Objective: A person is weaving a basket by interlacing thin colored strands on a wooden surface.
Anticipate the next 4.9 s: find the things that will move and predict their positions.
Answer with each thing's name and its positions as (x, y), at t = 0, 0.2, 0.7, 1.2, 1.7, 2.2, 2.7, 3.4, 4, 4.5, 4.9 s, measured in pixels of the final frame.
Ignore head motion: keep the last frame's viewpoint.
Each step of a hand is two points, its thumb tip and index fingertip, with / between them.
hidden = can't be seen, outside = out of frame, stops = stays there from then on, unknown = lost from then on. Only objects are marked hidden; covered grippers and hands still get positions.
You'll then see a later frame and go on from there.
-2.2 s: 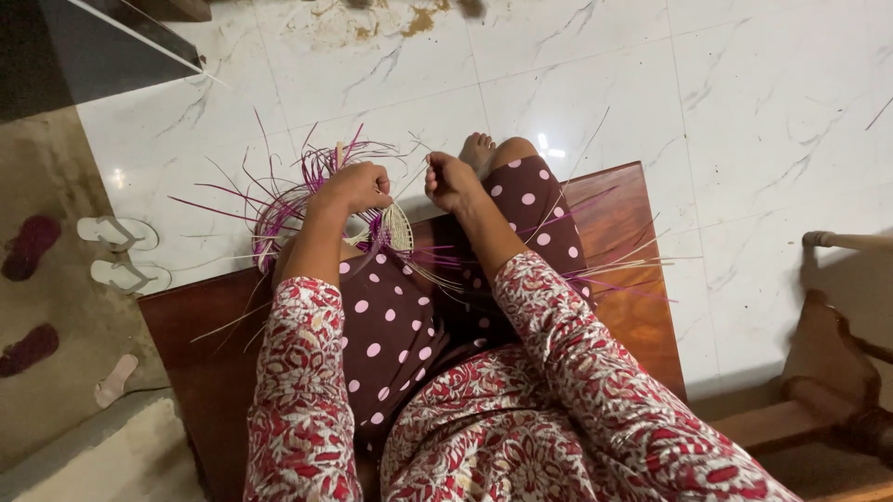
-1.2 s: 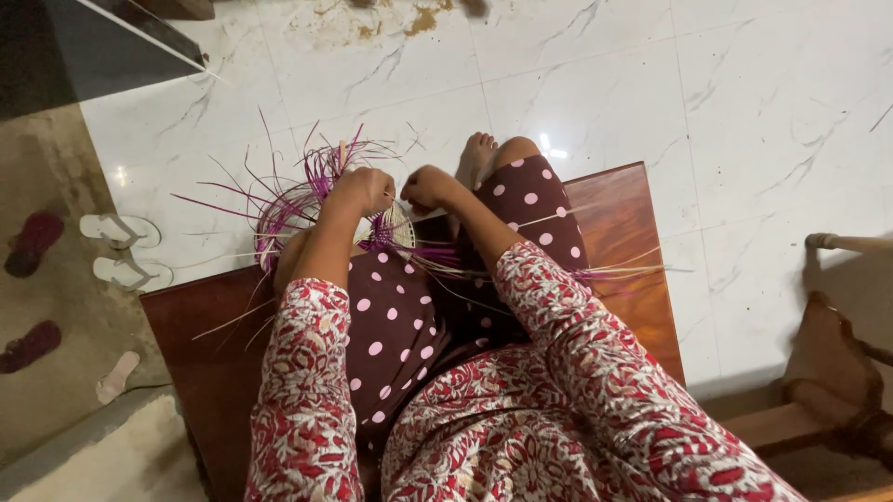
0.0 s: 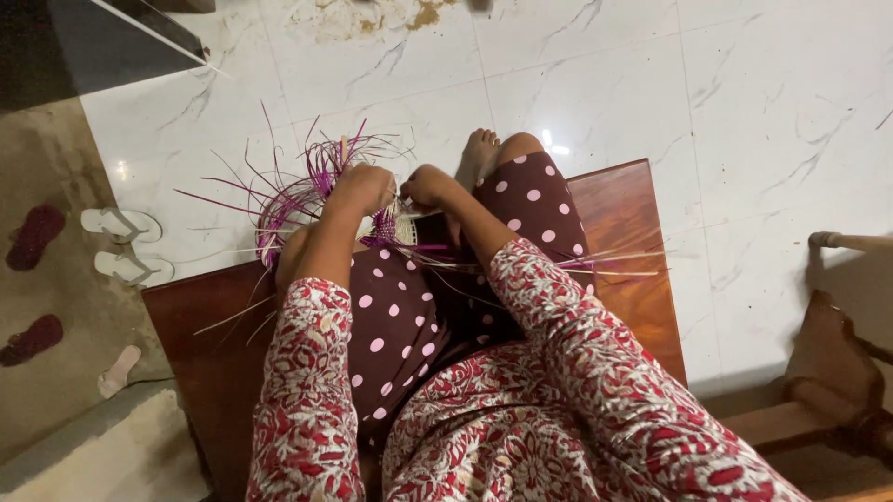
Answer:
left hand: (389, 198)/(384, 200) (389, 188)/(387, 188) (398, 185)/(391, 198) (402, 197)/(399, 192) (383, 191)/(385, 183) (399, 189)/(399, 191) (366, 222)/(365, 225) (356, 226)/(362, 229) (349, 202)/(357, 200) (355, 218)/(357, 214) (362, 222)/(365, 221)
right hand: (403, 189)/(403, 196) (394, 188)/(401, 198) (392, 114)/(390, 118) (391, 125)/(390, 133) (396, 202)/(389, 199) (444, 71)/(436, 65) (390, 185)/(393, 191) (373, 199)/(377, 196) (366, 206)/(372, 202) (374, 204)/(378, 201) (373, 198)/(372, 196)

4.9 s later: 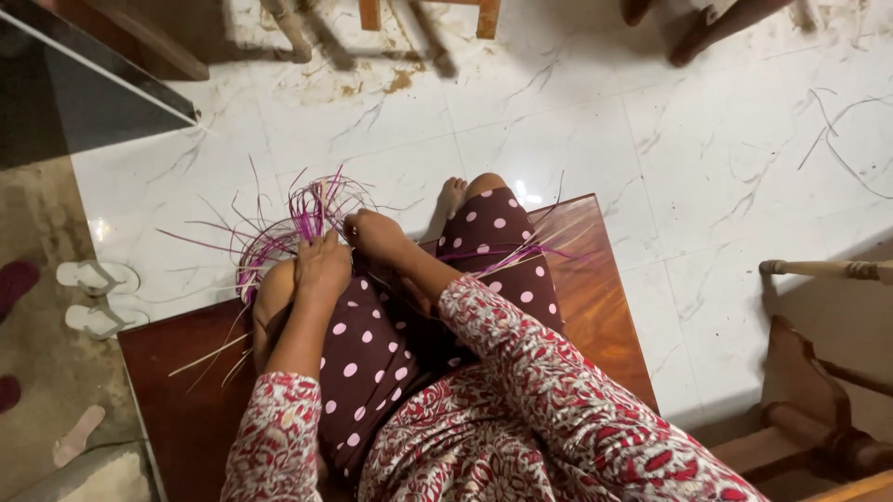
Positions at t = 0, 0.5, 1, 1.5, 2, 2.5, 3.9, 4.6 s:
left hand: (340, 258)/(343, 258) (259, 287)/(255, 284) (342, 244)/(341, 240) (339, 247)/(345, 249) (338, 248)/(339, 253) stops
right hand: (350, 235)/(350, 234) (362, 227)/(367, 232) (354, 237)/(367, 232) (348, 236)/(364, 231) (363, 227)/(370, 230) (365, 225)/(371, 230) (455, 267)/(460, 265) (367, 230)/(362, 223)

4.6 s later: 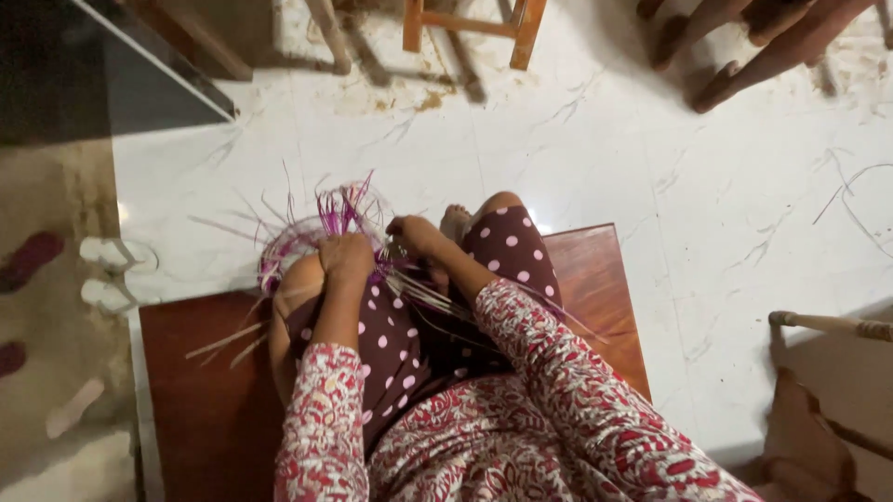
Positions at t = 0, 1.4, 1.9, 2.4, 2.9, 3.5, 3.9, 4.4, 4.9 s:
left hand: (360, 249)/(361, 254) (325, 243)/(319, 248) (287, 304)/(291, 308) (290, 323)/(285, 324) (282, 335)/(289, 330) (342, 230)/(338, 228) (389, 234)/(377, 234) (400, 213)/(399, 215) (370, 174)/(362, 168)
right hand: (391, 240)/(387, 233) (406, 251)/(402, 243) (408, 251)/(405, 246) (409, 252)/(407, 246) (410, 250)/(408, 244) (409, 250)/(407, 244) (409, 253)/(407, 246) stops

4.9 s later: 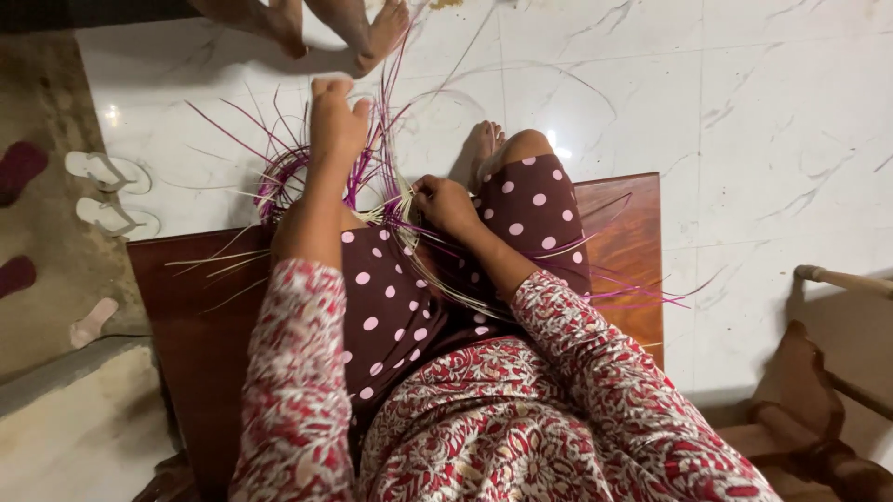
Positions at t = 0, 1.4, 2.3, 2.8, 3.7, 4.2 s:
left hand: (365, 98)/(356, 88) (378, 192)/(378, 192) (364, 190)/(372, 192) (379, 209)/(389, 204) (372, 199)/(386, 200) (375, 199)/(387, 201)
right hand: (418, 196)/(414, 192) (416, 192)/(416, 186) (374, 202)/(382, 198) (361, 211)/(375, 205) (392, 203)/(395, 198) (389, 200)/(399, 203)

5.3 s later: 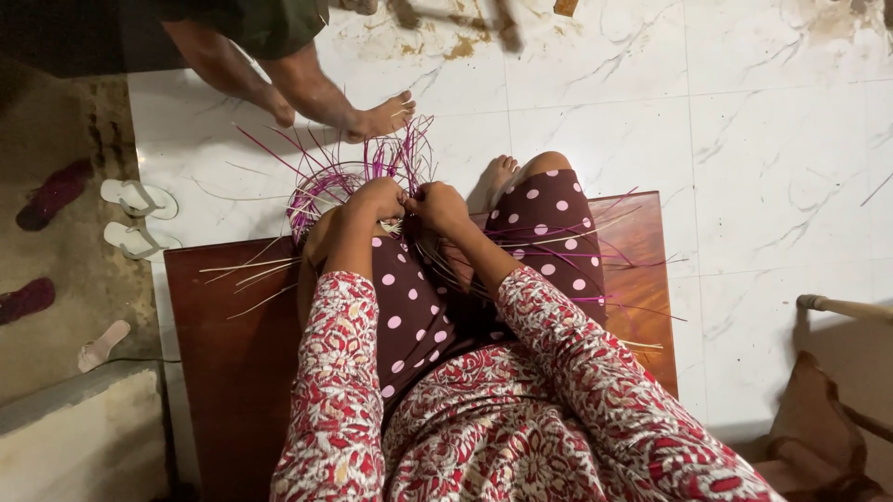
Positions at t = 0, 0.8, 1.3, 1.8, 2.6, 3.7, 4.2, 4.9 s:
right hand: (406, 204)/(416, 205) (400, 229)/(414, 219) (402, 215)/(418, 220) (409, 198)/(413, 203) (407, 207)/(412, 205) (409, 216)/(415, 212) (398, 193)/(406, 198) (402, 215)/(409, 216)

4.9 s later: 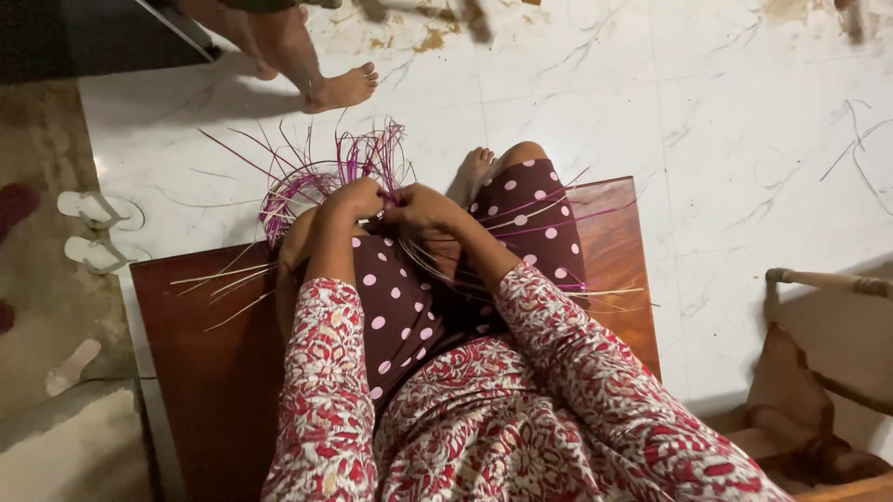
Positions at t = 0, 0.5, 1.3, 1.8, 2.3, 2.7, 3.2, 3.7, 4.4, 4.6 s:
right hand: (381, 215)/(388, 216) (373, 200)/(381, 209) (392, 223)/(400, 218) (404, 203)/(407, 209) (390, 205)/(401, 202) (379, 218)/(386, 225) (411, 215)/(422, 217) (398, 219)/(404, 211) (386, 198)/(394, 199) (393, 205)/(400, 203)

